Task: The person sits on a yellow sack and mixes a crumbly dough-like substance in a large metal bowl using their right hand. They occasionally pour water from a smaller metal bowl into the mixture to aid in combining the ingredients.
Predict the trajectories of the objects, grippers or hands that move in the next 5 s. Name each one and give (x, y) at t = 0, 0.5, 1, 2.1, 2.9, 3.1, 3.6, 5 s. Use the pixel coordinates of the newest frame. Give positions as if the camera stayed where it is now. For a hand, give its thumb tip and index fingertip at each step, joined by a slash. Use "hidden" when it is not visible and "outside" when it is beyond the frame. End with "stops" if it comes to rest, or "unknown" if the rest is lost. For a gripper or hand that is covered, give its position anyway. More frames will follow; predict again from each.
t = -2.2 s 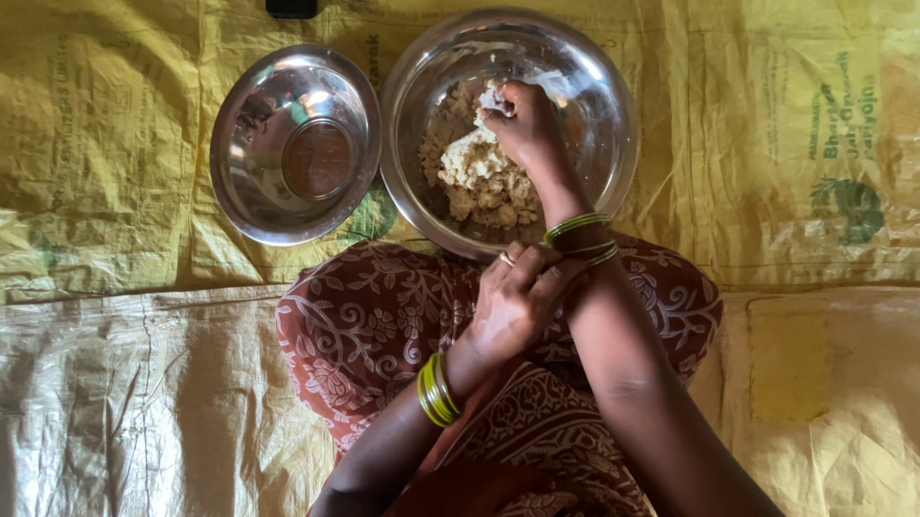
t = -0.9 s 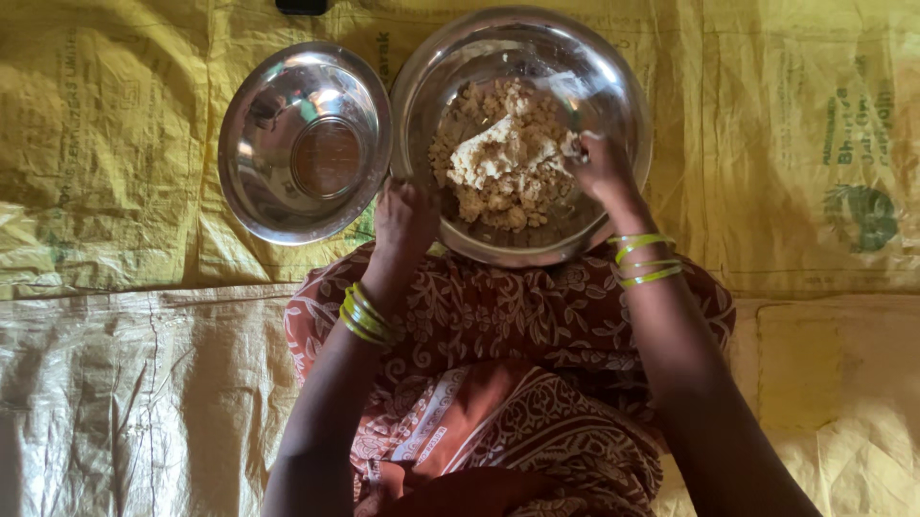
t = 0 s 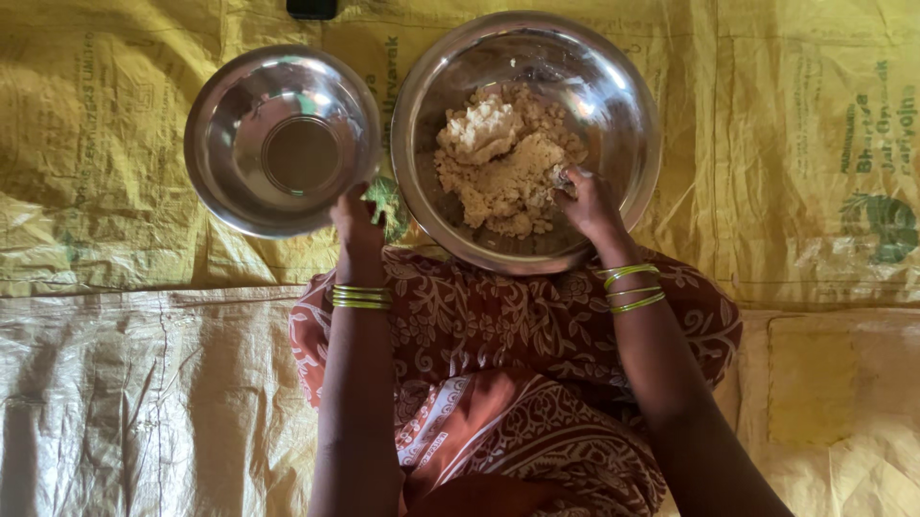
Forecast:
large steel mixing bowl: (525, 142) (531, 141) (533, 149) (543, 150) (541, 158) (543, 156) (544, 148) (535, 150)
crumbly dough: (506, 158) (511, 156) (508, 172) (512, 180) (518, 169) (512, 165) (511, 161) (518, 164)
left hand: (368, 190)/(368, 184) (422, 175)/(382, 142) (429, 141)/(393, 130) (430, 137)/(395, 106) (432, 135)/(399, 107) (432, 147)/(400, 107) (432, 126)/(391, 93) (429, 159)/(388, 131)
right hand: (557, 190)/(559, 173) (536, 195)/(542, 174) (471, 159)/(460, 106) (468, 170)/(478, 128) (554, 199)/(548, 195) (548, 185)/(560, 173) (516, 223)/(546, 140) (569, 189)/(574, 171)

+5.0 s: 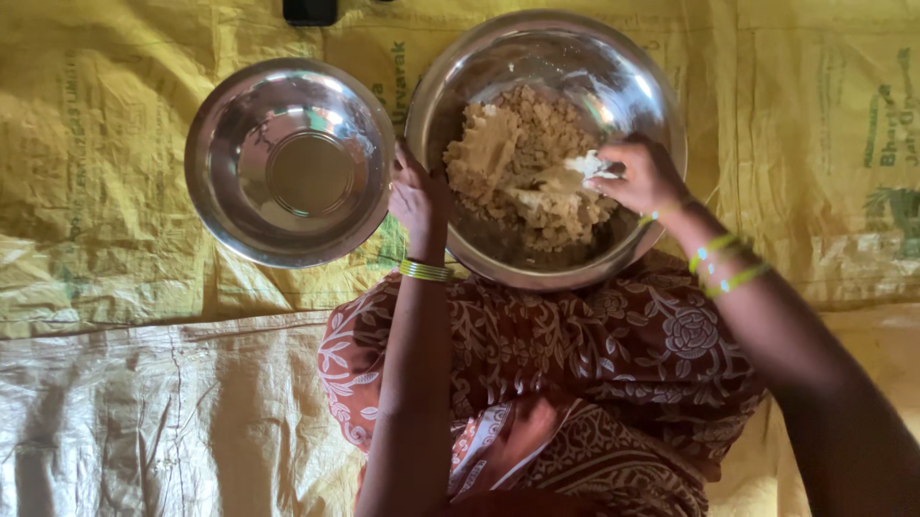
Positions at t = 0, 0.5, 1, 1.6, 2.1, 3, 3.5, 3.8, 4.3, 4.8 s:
crumbly dough: (529, 167) (528, 149) (520, 151) (530, 165) (521, 148) (522, 157) (521, 158) (504, 175) (517, 177) (498, 169)
left hand: (435, 165)/(389, 140) (441, 165)/(398, 107) (438, 163)/(397, 117) (429, 171)/(386, 135) (433, 182)/(389, 132) (434, 213)/(408, 187) (428, 167)/(392, 146) (428, 183)/(389, 143) (427, 166)/(397, 145) (424, 170)/(388, 137)
right hand: (585, 191)/(589, 171) (503, 242)/(500, 203) (522, 218)/(509, 178) (607, 200)/(610, 181) (525, 221)/(536, 169) (571, 238)/(554, 210) (577, 169)/(588, 139) (503, 131)/(506, 108) (537, 195)/(539, 155) (503, 215)/(511, 166)

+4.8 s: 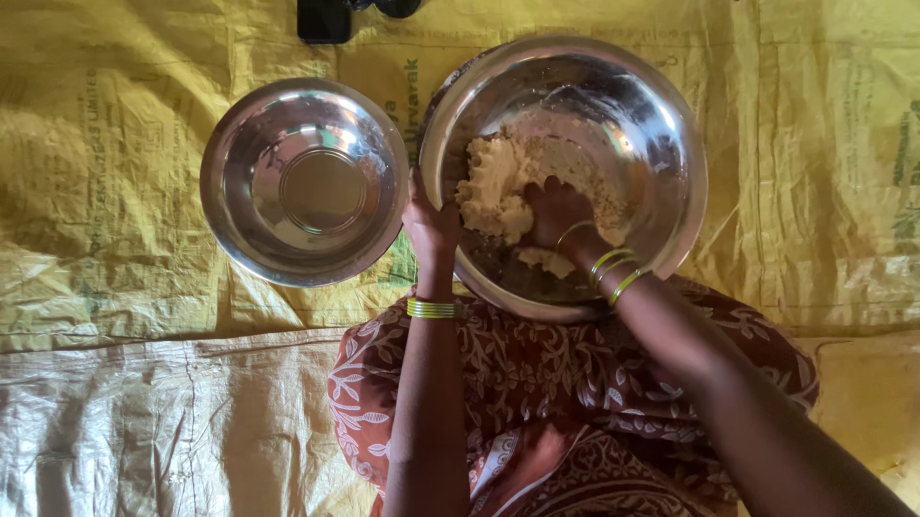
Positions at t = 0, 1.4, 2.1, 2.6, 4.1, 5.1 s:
crumbly dough: (517, 198) (541, 190) (518, 192) (522, 188) (538, 202) (562, 208)
right hand: (521, 243)/(530, 195) (606, 203)/(610, 186) (523, 256)/(537, 194) (547, 200)/(545, 173) (499, 179)/(492, 125) (581, 176)/(586, 147)

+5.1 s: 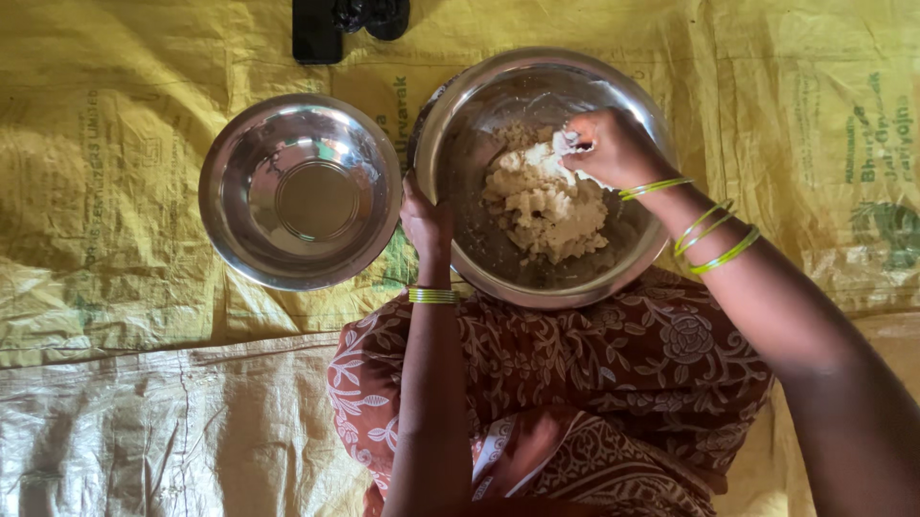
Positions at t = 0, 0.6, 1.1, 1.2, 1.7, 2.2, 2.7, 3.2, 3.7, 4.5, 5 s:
crumbly dough: (546, 198) (546, 185) (525, 204) (524, 202) (541, 182) (526, 188) (535, 193) (550, 187) (547, 190) (552, 198) (542, 195)
right hand: (563, 166)/(566, 140) (488, 222)/(479, 181) (502, 177)/(494, 165) (503, 180)/(494, 166) (576, 177)/(557, 160) (552, 229)/(528, 152) (527, 136)/(557, 101) (494, 244)/(473, 194) (480, 195)/(485, 164) (554, 160)/(530, 143) (568, 140)/(586, 147)

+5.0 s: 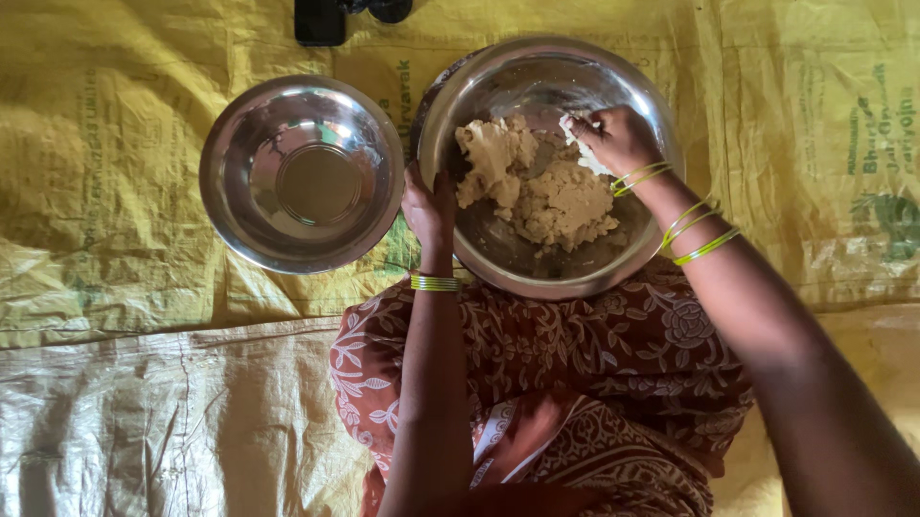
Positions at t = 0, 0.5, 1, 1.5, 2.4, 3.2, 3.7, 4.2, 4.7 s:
crumbly dough: (543, 184) (555, 182) (539, 167) (556, 181) (520, 171) (538, 168) (533, 172) stops
right hand: (570, 128)/(588, 136) (492, 196)/(482, 141) (514, 149)/(519, 116) (551, 153)/(552, 124) (532, 236)/(529, 180) (587, 209)/(571, 158) (594, 226)/(569, 185) (611, 148)/(606, 112) (595, 172)/(592, 138)

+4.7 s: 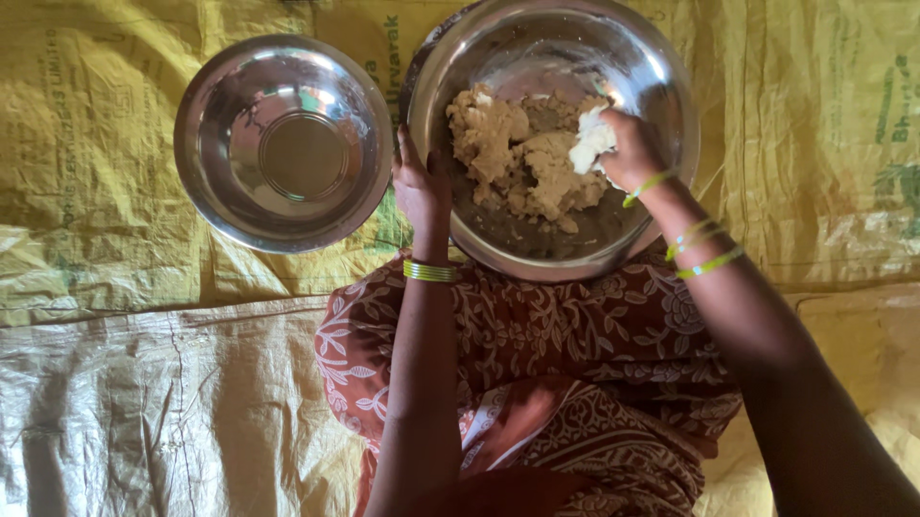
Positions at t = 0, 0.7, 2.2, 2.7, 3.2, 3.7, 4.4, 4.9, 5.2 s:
crumbly dough: (529, 155) (525, 158) (530, 166) (518, 159) (531, 152) (544, 170) (527, 166) stops
left hand: (433, 151)/(395, 121) (433, 154)/(395, 127) (433, 153)/(388, 135) (440, 164)/(400, 140) (438, 161)/(400, 136) (440, 163)/(402, 135) (552, 189)/(505, 166) (633, 262)/(632, 245) (644, 285)/(630, 253)
right hand: (593, 152)/(591, 115) (566, 188)/(585, 123) (567, 239)/(602, 139) (548, 155)/(552, 129) (594, 174)/(575, 140) (599, 133)/(607, 138) (603, 118)/(594, 121) (647, 99)/(631, 96) (672, 91)/(672, 74)

